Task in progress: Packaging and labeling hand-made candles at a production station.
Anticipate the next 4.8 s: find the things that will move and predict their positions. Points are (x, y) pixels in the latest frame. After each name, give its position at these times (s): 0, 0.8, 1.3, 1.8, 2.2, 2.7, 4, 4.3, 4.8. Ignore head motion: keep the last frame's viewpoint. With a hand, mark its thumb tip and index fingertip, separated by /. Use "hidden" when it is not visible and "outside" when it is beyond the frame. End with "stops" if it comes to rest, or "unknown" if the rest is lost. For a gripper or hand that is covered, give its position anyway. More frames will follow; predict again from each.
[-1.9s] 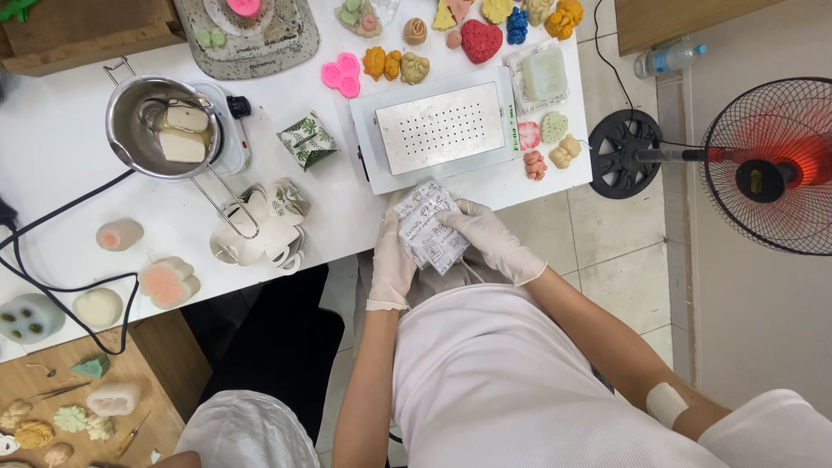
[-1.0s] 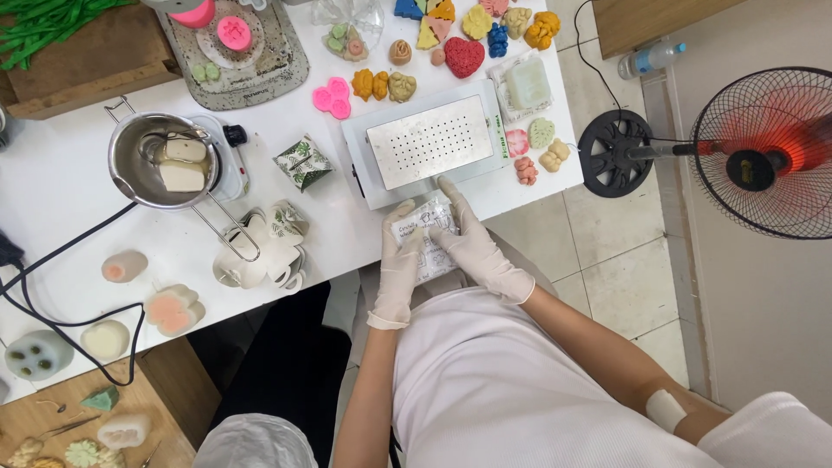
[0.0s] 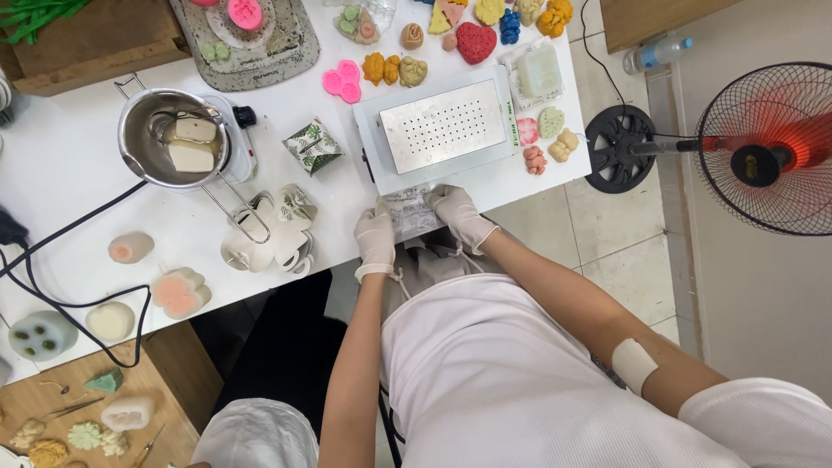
stack of printed plastic bags: (413, 213) (414, 220) (439, 319) stops
green leaf-patterned paper gift box: (312, 146) (312, 146) (320, 201) (429, 328) (462, 338) (498, 332) (495, 320) (487, 336) (488, 326)
left hand: (381, 201)/(384, 214) (393, 208)/(387, 215) (347, 194)/(309, 158) (390, 230)/(359, 172) (445, 251)/(398, 216) (439, 239)/(415, 219) (455, 250)/(422, 237) (440, 251)/(418, 232) (416, 252)/(411, 225)
right hand: (425, 195)/(427, 198) (435, 197)/(450, 198) (463, 254)/(467, 255) (451, 254)/(443, 221) (432, 222)/(434, 219) (441, 224)/(426, 204) (449, 237)/(450, 223) (438, 244)/(439, 233) (460, 232)/(466, 214)

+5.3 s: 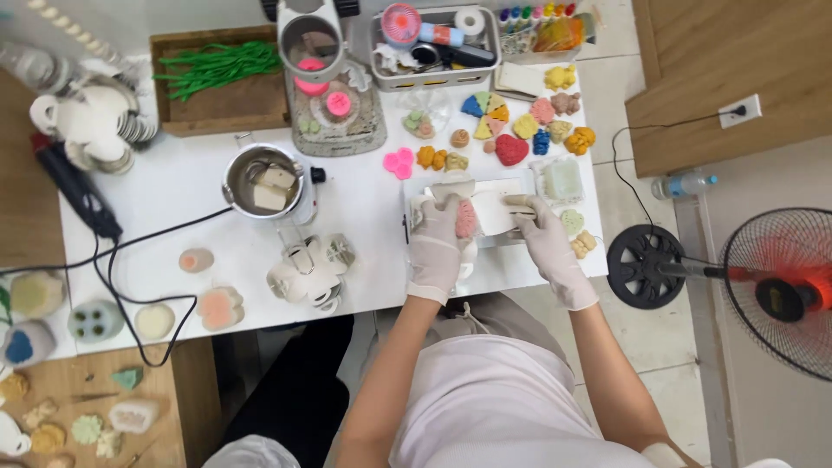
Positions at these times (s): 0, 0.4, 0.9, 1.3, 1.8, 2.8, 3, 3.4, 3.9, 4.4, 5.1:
green leaf-patterned paper gift box: (471, 216) (345, 293) (257, 248) (232, 234) (228, 218) (300, 205) (296, 200) (284, 199) (298, 350) stops
pink molded candle: (464, 218) (393, 304) (352, 260) (360, 258) (360, 269) (359, 263) (357, 257) (357, 261) (353, 276) (364, 246) (391, 260)
clear printed plastic bag: (464, 221) (393, 306) (352, 261) (360, 259) (360, 270) (363, 261) (361, 258) (359, 262) (347, 273) (365, 248) (396, 263)
left hand: (465, 243)/(457, 200) (414, 321)/(381, 284) (364, 277)/(334, 244) (364, 277)/(348, 239) (371, 288)/(349, 249) (361, 283)/(363, 250) (361, 281)/(361, 249) (359, 277)/(361, 249) (347, 283)/(358, 261) (377, 270)/(330, 203) (388, 292)/(357, 221)
right hand: (514, 219)/(505, 203) (436, 265)/(420, 260) (392, 233)/(383, 226) (387, 244)/(386, 225) (406, 234)/(406, 222) (426, 225)/(430, 215) (410, 237)/(417, 218) (389, 256)/(392, 229) (395, 264)/(387, 237) (393, 247)/(383, 211) (413, 247)/(392, 223)

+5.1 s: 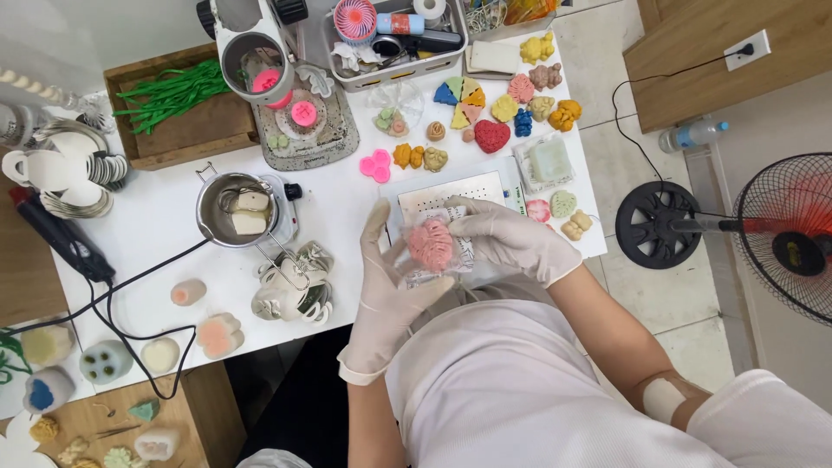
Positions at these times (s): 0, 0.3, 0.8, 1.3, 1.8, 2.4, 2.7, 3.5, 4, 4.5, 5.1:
pink molded candle: (430, 244) (442, 266) (423, 303) (414, 288) (410, 287) (451, 280) (446, 277) (488, 220) (462, 231) (502, 210) (502, 210)
clear printed plastic bag: (435, 247) (429, 269) (393, 306) (389, 286) (385, 285) (406, 282) (399, 285) (322, 302) (356, 274) (366, 207) (396, 213)
left hand: (432, 276)/(395, 208) (406, 255)/(408, 239) (373, 301)/(359, 281) (363, 287)/(348, 270) (358, 285)/(354, 269) (383, 287)/(370, 265) (383, 298)/(358, 269) (281, 324)/(270, 303) (308, 288)/(303, 270) (357, 245)/(342, 248) (375, 235)/(381, 227)
right hand: (451, 230)/(425, 208) (434, 248)/(407, 235) (410, 288)/(383, 282) (412, 240)/(399, 250) (403, 265)/(388, 257) (433, 260)/(383, 259) (419, 267)/(380, 264) (470, 220)/(452, 221) (458, 232)/(455, 231) (463, 224)/(453, 220) (441, 224)/(446, 216)

